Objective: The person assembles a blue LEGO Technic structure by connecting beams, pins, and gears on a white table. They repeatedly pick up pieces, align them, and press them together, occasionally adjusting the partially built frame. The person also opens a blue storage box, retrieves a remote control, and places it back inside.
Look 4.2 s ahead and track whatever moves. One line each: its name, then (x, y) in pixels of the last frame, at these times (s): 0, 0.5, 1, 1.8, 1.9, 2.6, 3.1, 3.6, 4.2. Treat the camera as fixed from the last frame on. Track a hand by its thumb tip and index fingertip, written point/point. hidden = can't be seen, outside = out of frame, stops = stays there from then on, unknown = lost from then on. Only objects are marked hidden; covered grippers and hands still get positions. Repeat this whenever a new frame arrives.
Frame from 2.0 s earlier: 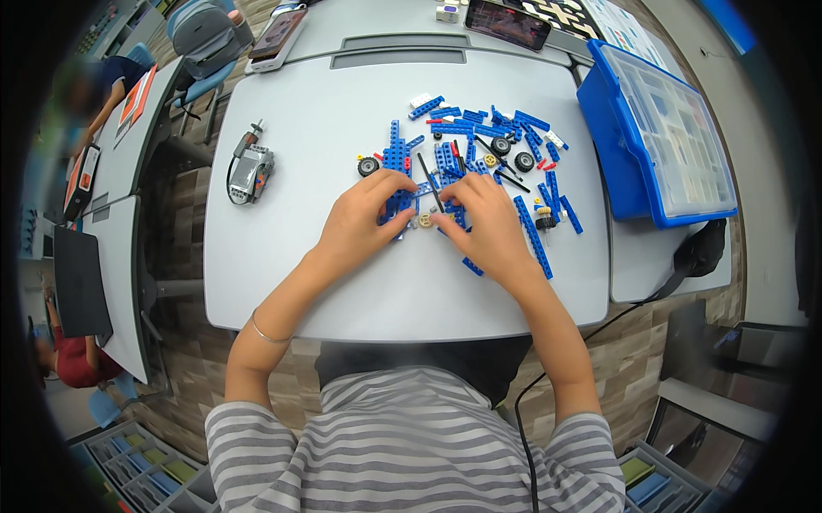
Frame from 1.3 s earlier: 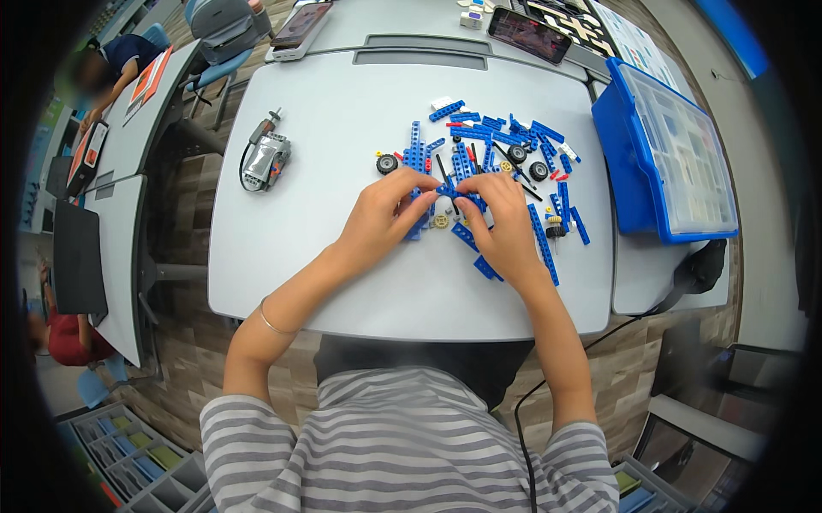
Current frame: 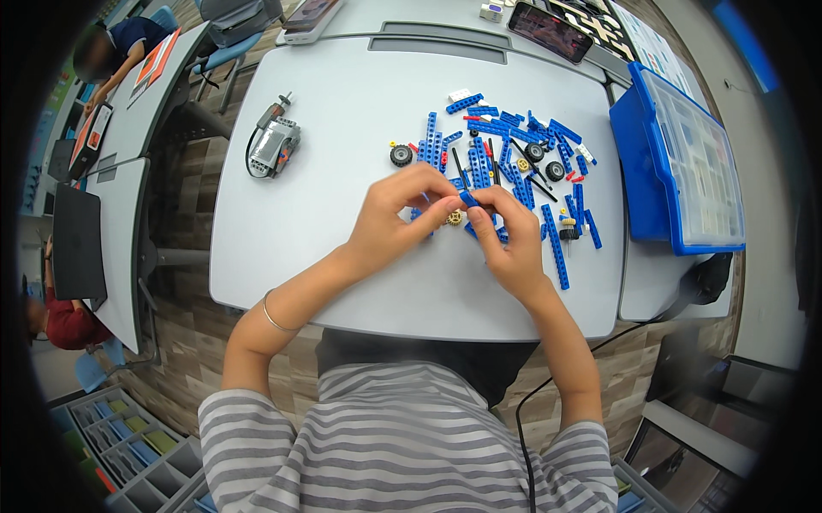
blue LEGO beam assembly: (429, 156) (429, 156) (429, 156) (442, 169) (445, 166) (449, 169) (443, 179) (477, 150) (494, 138)
small blue LEGO plate: (467, 199) (565, 167) (518, 165) hidden hidden hidden hidden hidden hidden
left hand: (453, 199)/(457, 194) (457, 220)/(456, 227) (449, 207)/(446, 197) (440, 203)/(433, 174) (443, 198)/(438, 175) (442, 191)/(435, 183) (444, 190)/(432, 204) (430, 319)/(457, 278) (435, 247)/(458, 207)
right hand: (467, 217)/(465, 205) (543, 179)/(539, 172) (513, 177)/(511, 173) (451, 172)/(465, 180) (454, 172)/(465, 186) (459, 179)/(456, 198) (440, 205)/(439, 212) (497, 156)/(494, 191) (512, 147)/(499, 177)

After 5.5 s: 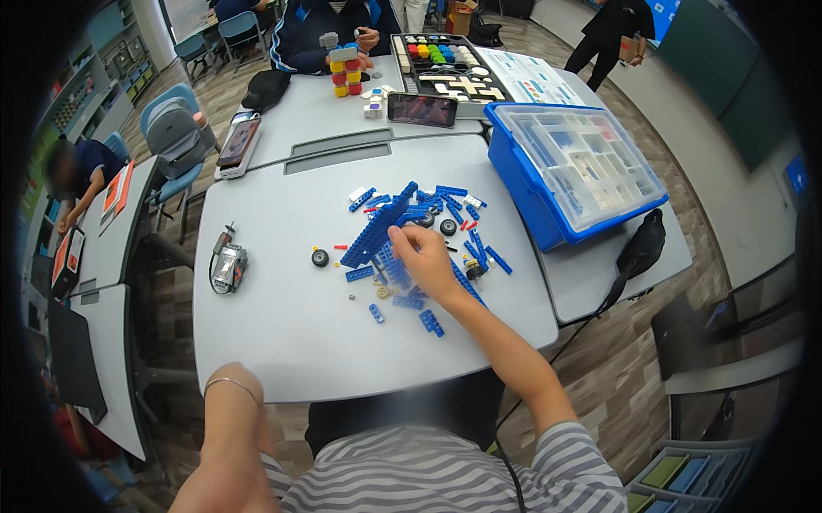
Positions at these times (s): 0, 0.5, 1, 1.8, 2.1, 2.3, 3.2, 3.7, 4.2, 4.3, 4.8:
blue LEGO beam assembly: (378, 228) (352, 264) (351, 265) (346, 264) (349, 260) (348, 257) (348, 264) (347, 261) (358, 268) (350, 278) (349, 291)
left hand: outside (354, 282)/(351, 273) (355, 276)/(355, 299) (347, 271)/(356, 288) (349, 269)/(359, 284) (348, 264)/(359, 280) (349, 274)/(356, 285) (353, 270)/(356, 281) (358, 275)/(365, 295) (361, 276)/(365, 298) (368, 281)/(364, 309)
right hand: (391, 229)/(397, 256) (362, 277)/(366, 285) (357, 288)/(362, 300) (356, 286)/(361, 286) (358, 284)/(364, 290) (357, 282)/(364, 286) (360, 284)/(360, 286) (360, 278)/(366, 284) (374, 254)/(370, 263) (370, 264)/(367, 271) (359, 323)/(369, 298)

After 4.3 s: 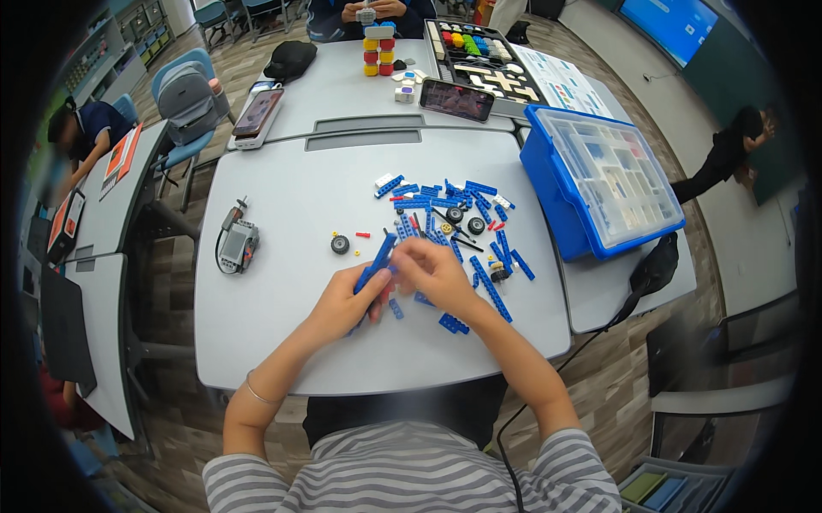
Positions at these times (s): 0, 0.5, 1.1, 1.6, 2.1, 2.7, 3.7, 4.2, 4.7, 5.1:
blue LEGO beam assembly: (372, 269) (369, 282) (362, 286) (355, 283) (356, 286) (358, 287) (368, 306) (368, 267) (357, 270) (365, 277)
short blue LEGO beam: hidden hidden (390, 283) (391, 267) (391, 264) (385, 253) (462, 211) (430, 222) hidden hidden
short blue LEGO beam: hidden hidden hidden hidden hidden hidden hidden hidden (406, 242) (393, 263)
left hand: (386, 269)/(386, 292) (391, 275)/(384, 303) (387, 266)/(385, 297) (380, 258)/(384, 273) (385, 264)/(385, 278) (378, 256)/(383, 267) (382, 269)/(390, 281) (380, 275)/(368, 276) (388, 261)/(387, 260) (392, 270)/(394, 280)
right hand: (395, 256)/(391, 264) (377, 317)/(389, 291) (375, 303)/(375, 288) (392, 260)/(397, 275) (390, 267)/(394, 263) (391, 255)/(396, 252) (456, 213)/(455, 218) (437, 228)/(433, 230) (417, 249)/(412, 240) (402, 272)/(395, 252)

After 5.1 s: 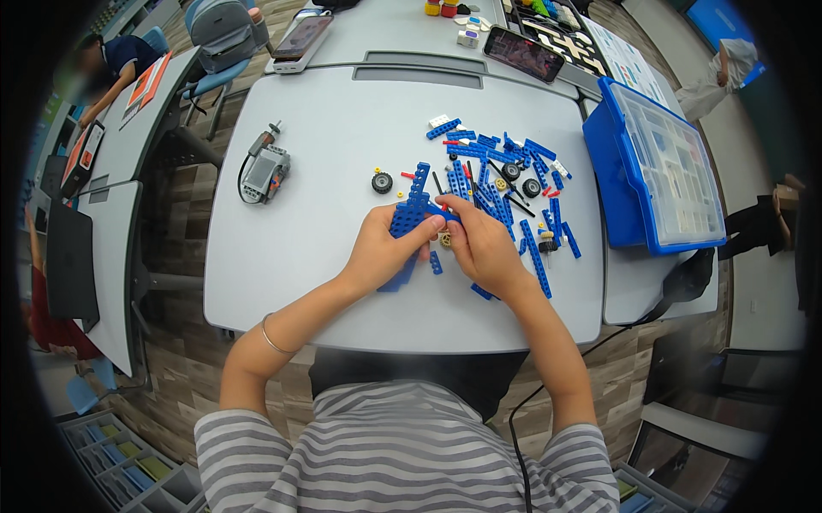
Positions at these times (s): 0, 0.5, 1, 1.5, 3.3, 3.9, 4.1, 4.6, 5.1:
blue LEGO beam assembly: (407, 223) (404, 224) (403, 225) (401, 232) (405, 226) (434, 258) (432, 262) (422, 241) (437, 262)
short blue LEGO beam: (441, 213) (439, 216) (441, 204) (507, 164) hidden hidden hidden hidden hidden
left hand: (440, 220)/(438, 232) (436, 226)/(433, 233) (436, 216)/(433, 229) (442, 220)/(433, 233) (402, 183)/(415, 212) (440, 217)/(446, 248) (441, 220)/(448, 253) (426, 204)/(429, 238) (452, 228)/(451, 254)
right hand: (448, 223)/(443, 200) (448, 226)/(441, 202) (449, 216)/(448, 200) (511, 179)/(505, 163) (465, 208)/(483, 220) (449, 236)/(442, 245) (449, 240)/(438, 246) (473, 207)/(485, 225) (472, 207)/(463, 223)

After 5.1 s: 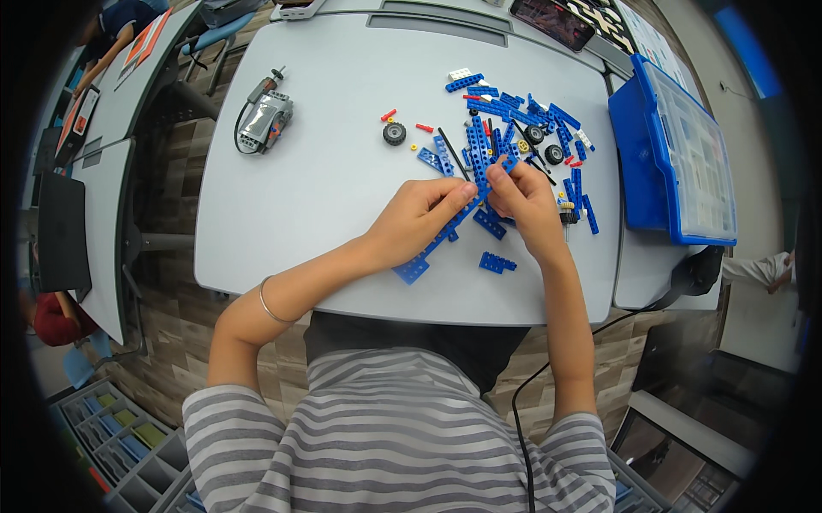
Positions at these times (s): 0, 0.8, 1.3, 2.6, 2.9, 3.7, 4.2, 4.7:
blue LEGO beam assembly: (451, 224) (423, 201) (435, 185) (451, 197) (446, 210) (452, 175) hidden hidden
long blue LEGO beam: (503, 168) (495, 185) (513, 176) hidden hidden hidden hidden hidden
left hand: (471, 188)/(465, 217) (433, 144)/(434, 190) (423, 138)/(436, 160) (457, 170)/(454, 184) (453, 172)/(442, 211) (452, 189)/(441, 171) (472, 251)/(474, 193) (469, 269)/(481, 213)
right hand: (494, 167)/(481, 184) (505, 154)/(517, 190) (449, 219)/(462, 225) (441, 221)/(449, 217) (439, 236)/(436, 232) (487, 169)/(495, 159) (580, 58)/(586, 64) (573, 40)/(580, 44)

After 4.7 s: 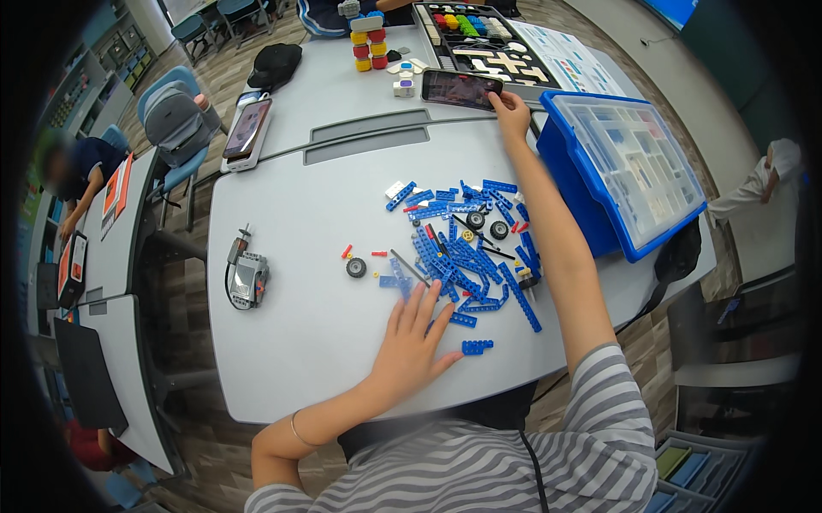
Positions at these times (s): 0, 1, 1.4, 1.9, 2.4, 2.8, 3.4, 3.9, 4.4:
pile of loose LEGO pieces: (462, 254) (462, 254) (457, 251) (453, 256) (453, 259) (454, 271) stops
clear plastic storage box lid: (628, 167) (628, 167) (628, 167) (628, 167) (628, 167) (637, 154) (699, 104) (738, 150) (759, 252)
left hand: (457, 354)/(450, 306) (450, 339)/(446, 298) (428, 319)/(434, 288) (439, 320)/(437, 277) (432, 316)/(438, 279) (504, 272)/(510, 226) (588, 205)/(600, 189) (593, 179)/(585, 168) (577, 151)/(568, 141)
right hand: (489, 94)/(497, 94) (492, 101)/(506, 95) (508, 186)/(517, 159) (474, 222)/(485, 191) (538, 198)/(553, 171) (579, 160)/(589, 158) (719, 93)/(717, 103) (774, 131)/(769, 142) unknown

